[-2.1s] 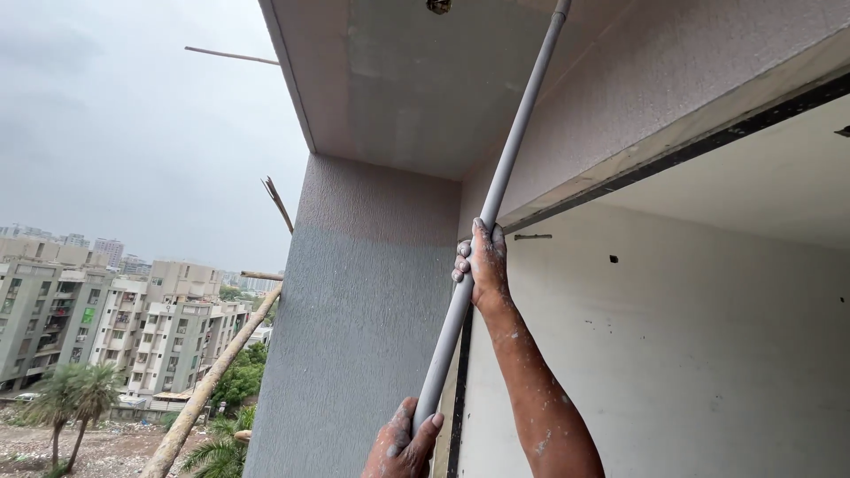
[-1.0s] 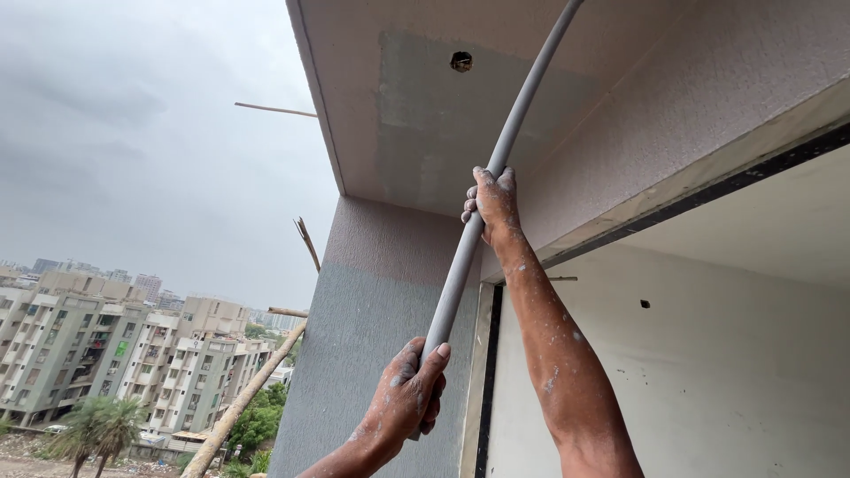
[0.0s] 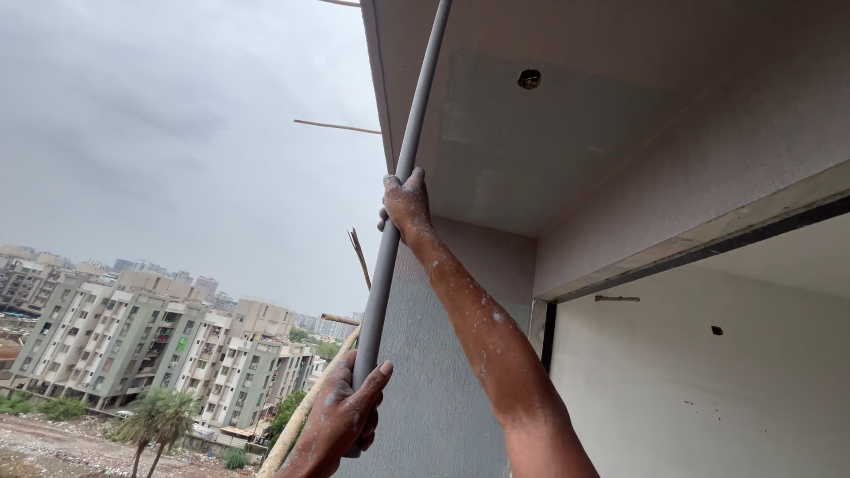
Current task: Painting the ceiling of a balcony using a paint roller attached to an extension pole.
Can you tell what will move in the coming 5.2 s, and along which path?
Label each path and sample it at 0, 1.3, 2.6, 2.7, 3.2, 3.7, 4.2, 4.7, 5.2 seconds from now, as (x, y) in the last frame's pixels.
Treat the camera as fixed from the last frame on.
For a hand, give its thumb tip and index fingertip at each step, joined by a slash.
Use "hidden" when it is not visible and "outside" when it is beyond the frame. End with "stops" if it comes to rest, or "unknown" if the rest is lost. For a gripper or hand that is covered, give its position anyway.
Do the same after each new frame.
paint roller on grey extension pole: (408, 153) (576, 169) (650, 134) (665, 141) (708, 135) (591, 161) (453, 169) (406, 163) (442, 164)
left hand: (382, 360)/(379, 366) (511, 388)/(495, 377) (568, 366)/(546, 359) (578, 373)/(556, 367) (629, 350)/(602, 341) (528, 378)/(513, 376) (412, 378)/(406, 374) (392, 368)/(372, 353) (422, 384)/(394, 364)
right hand: (389, 175)/(401, 173) (547, 183)/(548, 189) (596, 158)/(610, 154) (607, 164)/(619, 160) (647, 158)/(656, 157) (550, 182)/(566, 173) (426, 192)/(444, 180) (381, 190)/(401, 177) (419, 191)/(431, 185)

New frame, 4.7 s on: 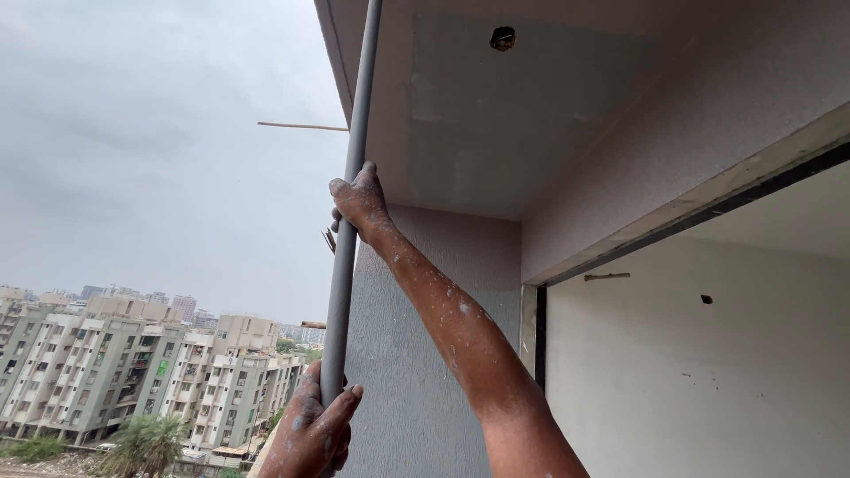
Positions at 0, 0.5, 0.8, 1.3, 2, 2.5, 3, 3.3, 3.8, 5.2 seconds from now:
paint roller on grey extension pole: (356, 151) (396, 149) (471, 160) (583, 152) (575, 103) (427, 132) (404, 145) (460, 138) (523, 90) (376, 90)
left hand: (357, 383)/(336, 367) (392, 397)/(362, 376) (444, 404)/(420, 378) (537, 376)/(512, 356) (507, 313)/(488, 300) (382, 372)/(365, 362) (379, 390)/(363, 371) (422, 386)/(408, 364) (438, 349)/(428, 339) (317, 389)/(307, 365)
right hand: (333, 184)/(356, 170) (375, 182)/(388, 174) (446, 186)/(457, 182) (548, 180)/(559, 177) (534, 125)/(542, 127) (396, 160)/(412, 154) (377, 174)/(391, 170) (430, 167)/(442, 163) (486, 119)/(499, 118) (347, 121)/(363, 123)

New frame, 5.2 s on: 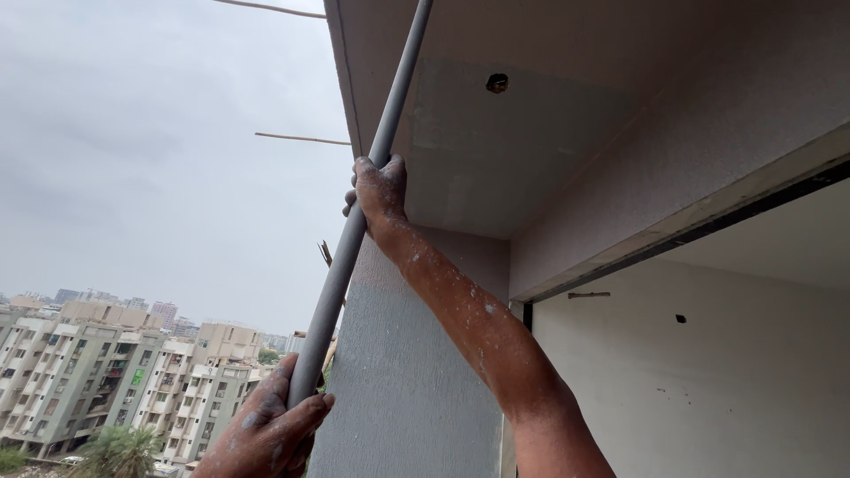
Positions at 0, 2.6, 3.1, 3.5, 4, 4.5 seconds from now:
paint roller on grey extension pole: (384, 137) hidden outside hidden outside outside

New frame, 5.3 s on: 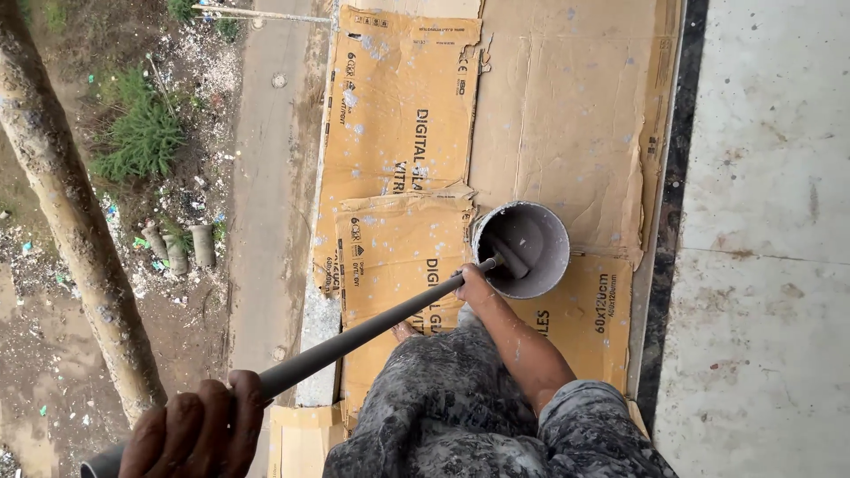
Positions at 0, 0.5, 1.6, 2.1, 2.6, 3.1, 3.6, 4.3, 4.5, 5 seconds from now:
paint roller on grey extension pole: (409, 308) (431, 282) hidden hidden hidden hidden hidden hidden hidden hidden
left hand: (242, 410)/(226, 384) (238, 407)/(249, 367) unknown
right hand: (461, 264)/(463, 265) (498, 229)/(499, 233) unknown

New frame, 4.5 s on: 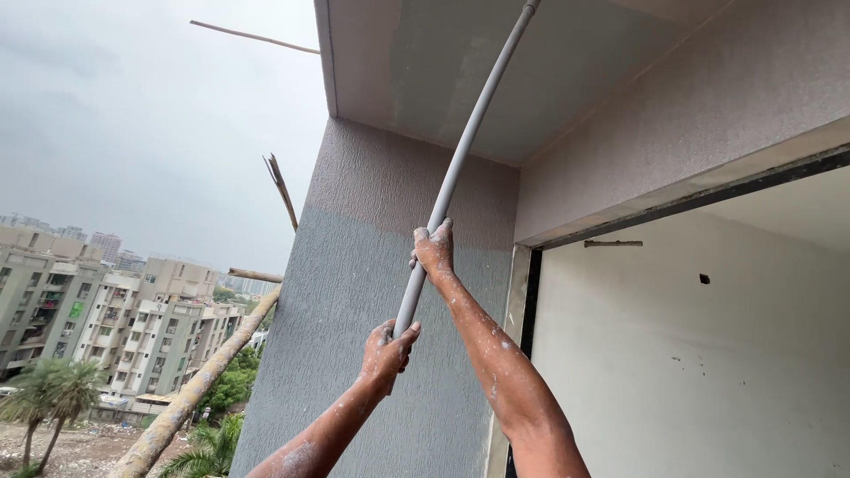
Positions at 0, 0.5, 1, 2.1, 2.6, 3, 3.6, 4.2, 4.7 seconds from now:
paint roller on grey extension pole: (445, 195) (360, 190) (352, 180) (544, 180) (580, 159) (548, 146) (425, 160) (359, 162) (394, 170)
left hand: (417, 327)/(412, 331) (340, 324)/(338, 335) (343, 329)/(331, 342) (508, 311)/(492, 309) (541, 273)/(524, 271) (509, 271)/(494, 265) (395, 308)/(387, 306) (351, 318)/(339, 325) (385, 318)/(373, 321)
right hand: (418, 229)/(431, 224) (338, 226)/(354, 217) (329, 225)/(346, 214) (510, 211)/(523, 209) (546, 176)/(554, 178) (514, 166)/(525, 168) (395, 190)/(411, 184) (335, 204)/(355, 192) (373, 205)/(388, 196)

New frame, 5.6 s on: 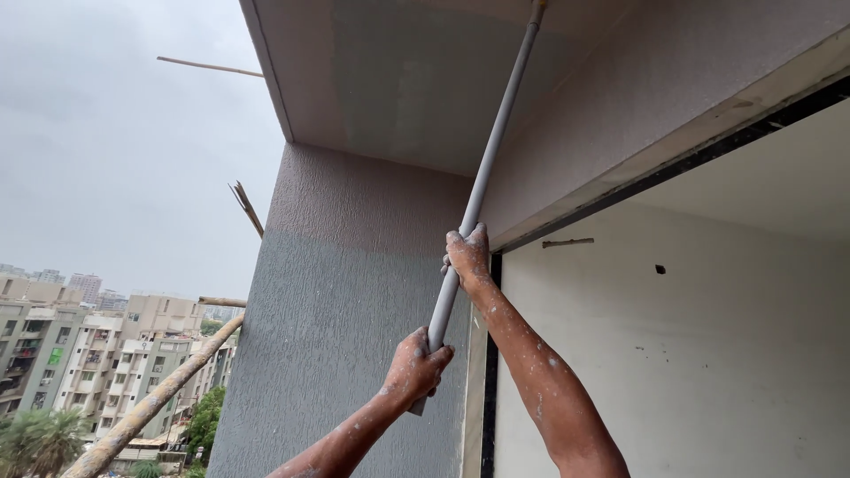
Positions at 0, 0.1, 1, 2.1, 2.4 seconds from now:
paint roller on grey extension pole: (475, 202) (495, 196) (489, 177) (333, 195) (367, 204)
left hand: (453, 348)/(440, 347) (472, 339)/(458, 339) (468, 315)/(455, 313) (336, 354)/(327, 356) (363, 356)/(353, 353)
right hand: (450, 233)/(463, 228) (469, 226)/(482, 222) (463, 202)/(475, 204) (313, 234)/(330, 225) (346, 235)/(363, 226)

